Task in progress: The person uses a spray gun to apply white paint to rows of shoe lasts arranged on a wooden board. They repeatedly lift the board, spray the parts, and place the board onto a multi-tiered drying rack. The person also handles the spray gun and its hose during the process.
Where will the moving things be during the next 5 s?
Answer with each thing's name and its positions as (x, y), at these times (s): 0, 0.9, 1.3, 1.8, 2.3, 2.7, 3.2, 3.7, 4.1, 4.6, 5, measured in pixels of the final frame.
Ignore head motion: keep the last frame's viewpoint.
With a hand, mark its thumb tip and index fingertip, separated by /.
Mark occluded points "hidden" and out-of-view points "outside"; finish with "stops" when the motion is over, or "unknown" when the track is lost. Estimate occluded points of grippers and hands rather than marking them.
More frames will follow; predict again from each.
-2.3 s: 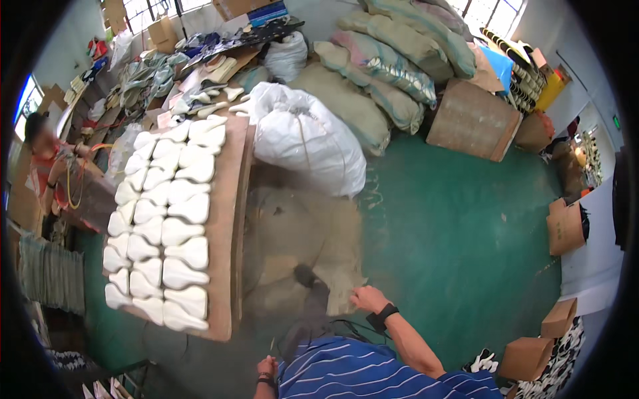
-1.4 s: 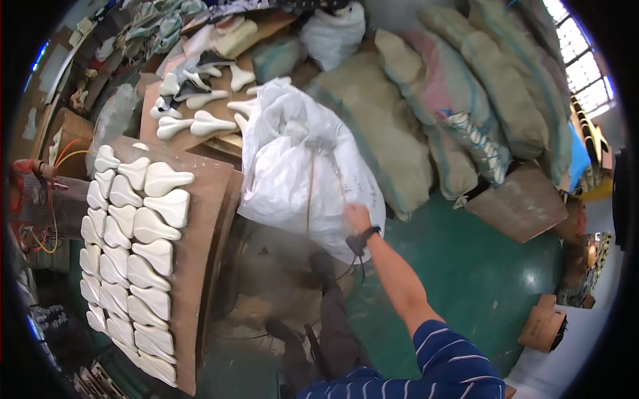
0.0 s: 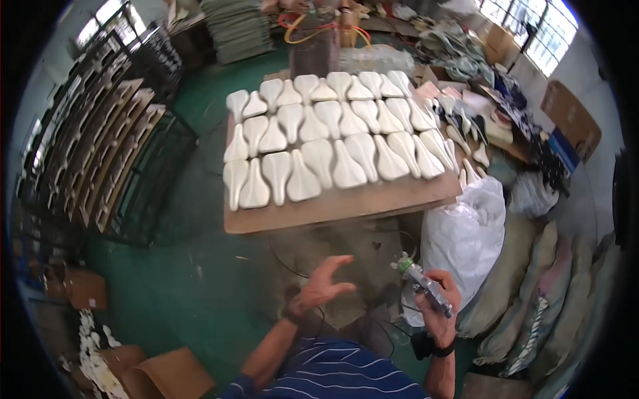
metal spray gun with green nozzle: (424, 285) (356, 209) (254, 279) (258, 236) (260, 248) (292, 240) (291, 274) (348, 241) (369, 219) (413, 186) (426, 203)
yellow spray gun hoses: (397, 304) (307, 297) (265, 304) (259, 294) (261, 288) (273, 291) (269, 293) (302, 277) (330, 263) (360, 248) (366, 256)
left hand: (354, 287)/(349, 258) (255, 315)/(252, 317) (261, 318)/(256, 320) (255, 311)/(250, 316) (254, 312)/(250, 315) (262, 312)/(254, 316) (264, 310)/(256, 314) (278, 306)/(269, 309) (309, 298)/(299, 303) (330, 296)/(319, 302) (332, 300)/(322, 305)
right hand: (416, 295)/(422, 278) (239, 266)/(270, 197) (237, 288)/(206, 241) (235, 252)/(206, 206) (244, 256)/(213, 213) (268, 253)/(247, 212) (276, 286)/(253, 235) (329, 248)/(311, 210) (382, 220)/(341, 183) (422, 194)/(388, 157) (430, 205)/(399, 171)

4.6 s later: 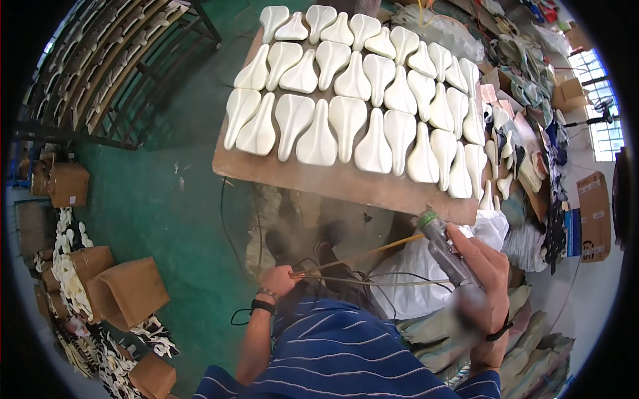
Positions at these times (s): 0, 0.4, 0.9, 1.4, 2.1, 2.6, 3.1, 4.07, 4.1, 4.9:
metal spray gun with green nozzle: (448, 254) (447, 282) (425, 330) (462, 296) (493, 286) (519, 258) (517, 278) (522, 282) (521, 287) (529, 287)
yellow spray gun hoses: (354, 263) (356, 274) (346, 293) (379, 282) (407, 282) (434, 280) (439, 279) (446, 293) (445, 295) (460, 295)
left hand: (303, 277)/(289, 278) (303, 281)/(292, 280) (298, 292)/(287, 291) (326, 290)/(313, 289) (347, 289)/(335, 290) (362, 290)/(350, 290) (374, 291)/(362, 292) (371, 305)/(359, 305) (370, 306)/(359, 306) (389, 303)/(380, 302)
right hand: (453, 283)/(449, 228) (453, 300)/(449, 252) (429, 348)/(427, 306) (472, 309)/(464, 277) (498, 299)/(497, 263) (519, 277)/(522, 240) (518, 291)/(520, 257) (518, 300)/(526, 270) (519, 301)/(527, 272) (531, 298)/(534, 273)

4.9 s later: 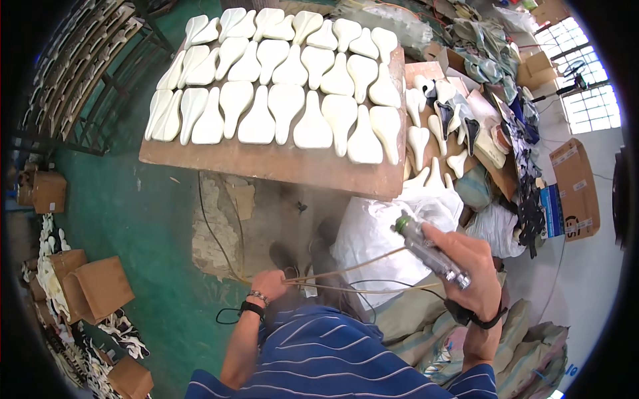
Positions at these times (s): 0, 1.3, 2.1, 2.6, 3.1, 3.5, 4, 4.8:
metal spray gun with green nozzle: (430, 251) (475, 259) (485, 257) (497, 238) (503, 260) (495, 297) (439, 255) (414, 241)
yellow spray gun hoses: (349, 270) (379, 273) (385, 258) (396, 249) (396, 253) (394, 278) (349, 289) (314, 225)
left hand: (290, 283)/(282, 282) (303, 277)/(295, 275) (306, 275)/(295, 273) (307, 271)/(295, 269) (307, 273)/(297, 270) (304, 279)/(294, 275) (281, 263)/(276, 258) (301, 224)/(304, 209)
right hand: (445, 272)/(428, 225) (477, 279)/(472, 240) (483, 283)/(484, 239) (486, 255)/(495, 222) (490, 277)/(502, 245) (482, 312)/(494, 283) (431, 262)/(432, 263) (323, 236)/(327, 238)

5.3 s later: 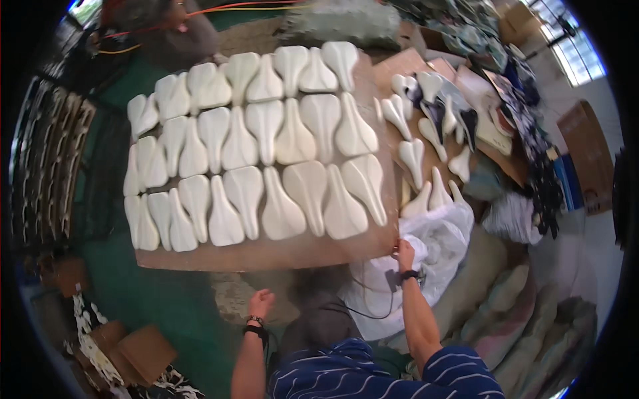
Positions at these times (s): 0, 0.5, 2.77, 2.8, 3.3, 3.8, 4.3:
wooden board of white saddle-shaped parts: (252, 160) (237, 164) (85, 179) (85, 179) (81, 186) (91, 188) (100, 187)
left hand: (274, 294)/(270, 291) (257, 258)/(265, 264) (96, 222)/(100, 222) stops
right hand: (401, 239)/(395, 239) (393, 226)/(395, 233) (123, 217)/(131, 232) (122, 219)/(130, 234) (113, 258)/(117, 270) (121, 264)/(125, 275) (140, 243)/(145, 251)

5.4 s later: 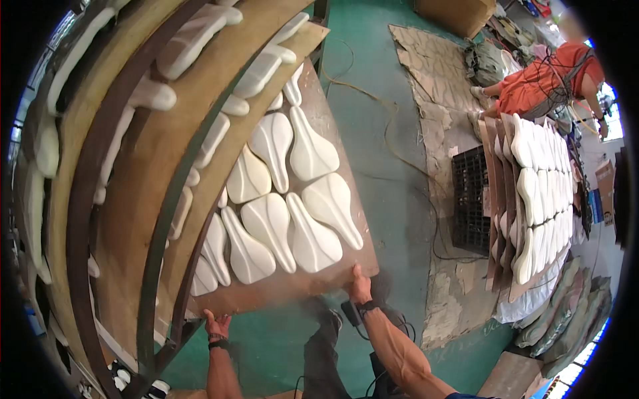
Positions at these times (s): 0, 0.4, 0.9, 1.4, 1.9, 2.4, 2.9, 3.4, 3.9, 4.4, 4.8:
metal spray gun with green nozzle: hidden hidden hidden hidden hidden hidden (551, 271) (551, 271) (551, 271) (561, 275) (582, 283)
yellow spray gun hoses: hidden hidden hidden hidden hidden hidden (541, 276) (541, 276) (541, 276) (541, 276) (564, 297)
wooden board of white saddle-shaped parts: (280, 204) (286, 165) (278, 119) (265, 141) (265, 141) hidden hidden hidden hidden hidden hidden
left hand: (205, 307)/(215, 305) (212, 278)/(223, 274) (221, 229)/(236, 235) (349, 243)/(344, 240) (311, 307)/(305, 316) (398, 359)/(386, 360) (472, 320)/(475, 316) (509, 292)/(511, 288) (506, 359)/(499, 362) (528, 326)/(525, 320) (572, 302)/(568, 300)
right hand: (356, 263)/(347, 269) (354, 176)/(351, 177) (300, 78)/(311, 90) (370, 210)/(374, 212) (455, 311)/(453, 308) (480, 352)/(478, 352) (478, 360)/(473, 360) (525, 332)/(522, 332) (534, 286)/(532, 281) (563, 280)/(561, 278) (581, 307)/(579, 303)

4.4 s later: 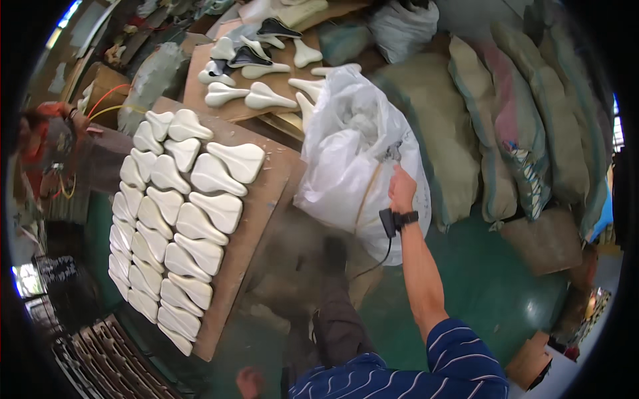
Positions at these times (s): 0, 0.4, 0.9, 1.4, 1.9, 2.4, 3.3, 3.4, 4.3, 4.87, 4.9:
metal spray gun with green nozzle: (392, 158) (306, 268) (207, 391) outside hidden outside outside outside outside outside outside
yellow spray gun hoses: (365, 199) (338, 284) (229, 380) outside (185, 375) (242, 379) (233, 380) (241, 384) (241, 376) (254, 363) (256, 362)
left hand: (254, 373)/(249, 366) (265, 352)/(278, 338) outside outside (233, 372)/(231, 369) (257, 395)/(258, 397) outside outside outside (260, 389)/(260, 391) (262, 387)/(263, 389)
right hand: (398, 168)/(392, 168) (358, 337)/(350, 318) outside outside unknown

